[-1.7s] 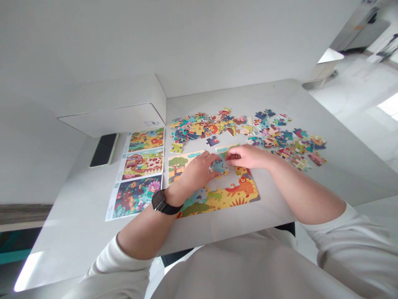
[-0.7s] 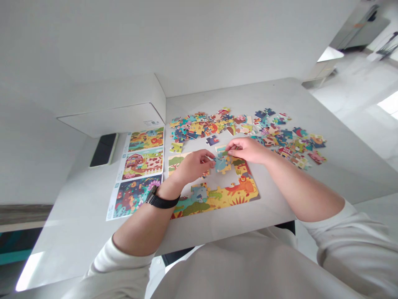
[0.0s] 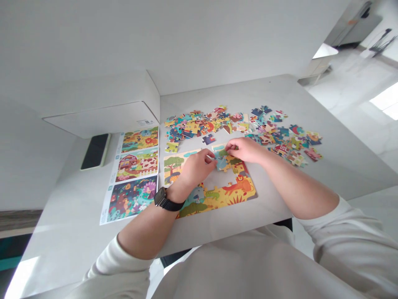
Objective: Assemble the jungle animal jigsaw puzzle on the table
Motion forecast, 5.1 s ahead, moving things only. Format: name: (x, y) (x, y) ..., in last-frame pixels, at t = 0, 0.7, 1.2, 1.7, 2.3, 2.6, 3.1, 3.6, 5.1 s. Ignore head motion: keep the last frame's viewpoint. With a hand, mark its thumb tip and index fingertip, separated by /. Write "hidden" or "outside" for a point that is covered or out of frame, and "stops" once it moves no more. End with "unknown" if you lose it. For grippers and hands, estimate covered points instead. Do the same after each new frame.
light blue puzzle piece with yellow bottom: (221, 161) (219, 159) (216, 171) (217, 173) (218, 168) (217, 168) (216, 168) (218, 168) (217, 172)
light blue puzzle piece with yellow and orange tabs: (197, 194) (197, 194) (197, 194) (197, 194) (195, 192) (193, 173) (193, 157) (201, 163) (198, 160)
left hand: (215, 162)/(214, 160) (212, 156)/(210, 152) (208, 165)/(209, 159) (195, 188)/(194, 180) (198, 194)/(199, 187) (193, 168)/(190, 162) (194, 162)/(187, 156) (201, 166)/(197, 160) (202, 166)/(190, 160)
right hand: (228, 152)/(225, 152) (224, 155)/(223, 155) (221, 169)/(216, 164) (222, 175)/(216, 167) (222, 170)/(218, 163) (222, 169)/(217, 163) (221, 169)/(218, 164) (219, 164)/(217, 163) (218, 171)/(220, 168)

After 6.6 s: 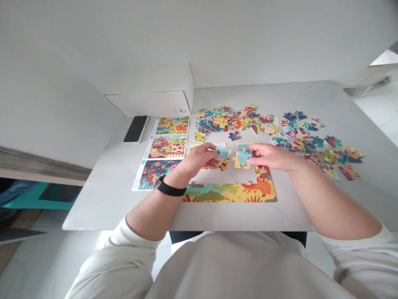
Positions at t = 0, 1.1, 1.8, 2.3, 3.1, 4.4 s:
light blue puzzle piece with yellow bottom: (244, 157) (245, 146) (241, 164) (238, 175) stops
light blue puzzle piece with yellow and orange tabs: (223, 152) (220, 150) (218, 168) (219, 175) stops
left hand: (220, 155)/(216, 152) (228, 158)/(225, 154) (217, 172)/(218, 165) (216, 178)/(217, 172) (216, 157)/(216, 159) (216, 156)/(216, 159)
right hand: (244, 164)/(247, 160) (242, 154)/(248, 151) (244, 167)/(244, 162) (242, 176)/(240, 171) (245, 162)/(246, 161) (278, 126)/(277, 121)

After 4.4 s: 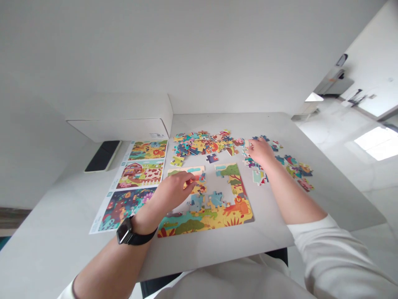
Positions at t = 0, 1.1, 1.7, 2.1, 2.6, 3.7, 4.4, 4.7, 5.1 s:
blue and cream edge puzzle piece: (248, 147) (245, 140) (218, 172) (208, 176) (221, 160) (210, 170) stops
left hand: (194, 181)/(195, 183) (194, 181)/(195, 183) (203, 180)/(202, 179) (206, 181)/(199, 182) (192, 173)/(193, 168) (192, 181)/(198, 177) (202, 183)/(205, 174) stops
right hand: (249, 148)/(248, 144) (246, 143)/(247, 136) (219, 165)/(218, 157) (216, 166)/(213, 165) (224, 163)/(225, 158) (217, 169)/(214, 163) (225, 164)/(220, 161) (221, 173)/(216, 171) (222, 174)/(216, 172)

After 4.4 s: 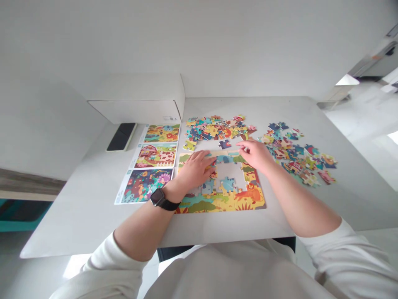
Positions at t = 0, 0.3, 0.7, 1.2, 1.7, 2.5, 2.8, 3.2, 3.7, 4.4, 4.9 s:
light blue puzzle piece with yellow bottom: (228, 185) (228, 185) (228, 185) (228, 185) (228, 185) (229, 183) (231, 182) (243, 175) (249, 173) (219, 179) (225, 172)
light blue puzzle piece with yellow and orange tabs: (209, 186) (209, 186) (209, 186) (209, 186) (209, 186) (209, 186) (209, 186) (209, 182) (211, 170) (217, 171) (218, 170)
left hand: (213, 168)/(217, 159) (212, 168)/(215, 159) (214, 169)/(217, 160) (213, 168)/(216, 160) (213, 168)/(216, 159) (204, 190)/(208, 177) (204, 190)/(210, 180) (206, 186)/(209, 178) (209, 166)/(209, 164) (219, 169)/(216, 164) (221, 170)/(217, 169)
right hand: (238, 150)/(233, 146) (234, 159)/(228, 156) (234, 160)/(228, 158) (234, 160)/(228, 159) (235, 163)/(228, 153) (232, 191)/(224, 178) (233, 187)/(228, 179) (243, 170)/(242, 168) (245, 166)/(242, 168) (225, 171)/(221, 167) (230, 169)/(231, 167)

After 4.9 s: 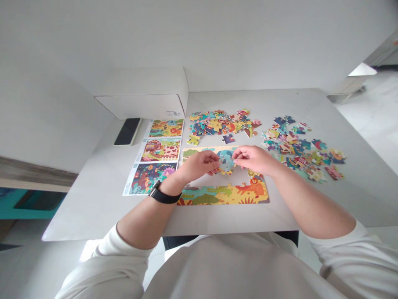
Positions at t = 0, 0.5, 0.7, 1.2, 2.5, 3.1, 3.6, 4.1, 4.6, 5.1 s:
light blue puzzle piece with yellow bottom: (228, 166) (228, 173) (228, 174) (229, 172) (229, 163) (253, 163) (252, 161) (229, 164) stops
left hand: (224, 164)/(220, 163) (224, 170)/(221, 169) (224, 168)/(221, 169) (223, 168)/(221, 167) (220, 172)/(220, 160) (213, 163)/(207, 157) (205, 167)/(189, 160) (217, 169)/(216, 160) (217, 173)/(218, 162) (213, 173)/(219, 166)
right hand: (233, 163)/(234, 161) (231, 176)/(232, 169) (230, 173)/(232, 169) (231, 173)/(233, 167) (234, 161)/(232, 160) (256, 164)/(256, 157) (252, 162)/(254, 159) (232, 159)/(236, 165) stops

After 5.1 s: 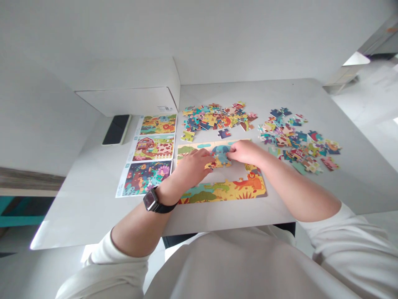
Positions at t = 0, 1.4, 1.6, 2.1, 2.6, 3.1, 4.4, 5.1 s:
light blue puzzle piece with yellow and orange tabs: hidden (194, 160) (194, 160) (194, 160) (214, 156) (223, 155) (222, 154) (235, 157)
left hand: (209, 169)/(216, 162) (188, 153)/(195, 147) (187, 160)/(190, 150) (191, 166)/(192, 153) (207, 163)/(212, 150) (216, 160)/(220, 152) (216, 152)/(215, 148) (230, 150)/(232, 150)
right hand: (227, 156)/(233, 160) (236, 161)/(227, 160) (236, 163)/(229, 165) (244, 137)/(239, 135) (232, 150)/(228, 147) (229, 154)/(230, 152) (243, 144)/(245, 143) (247, 149)/(243, 149)

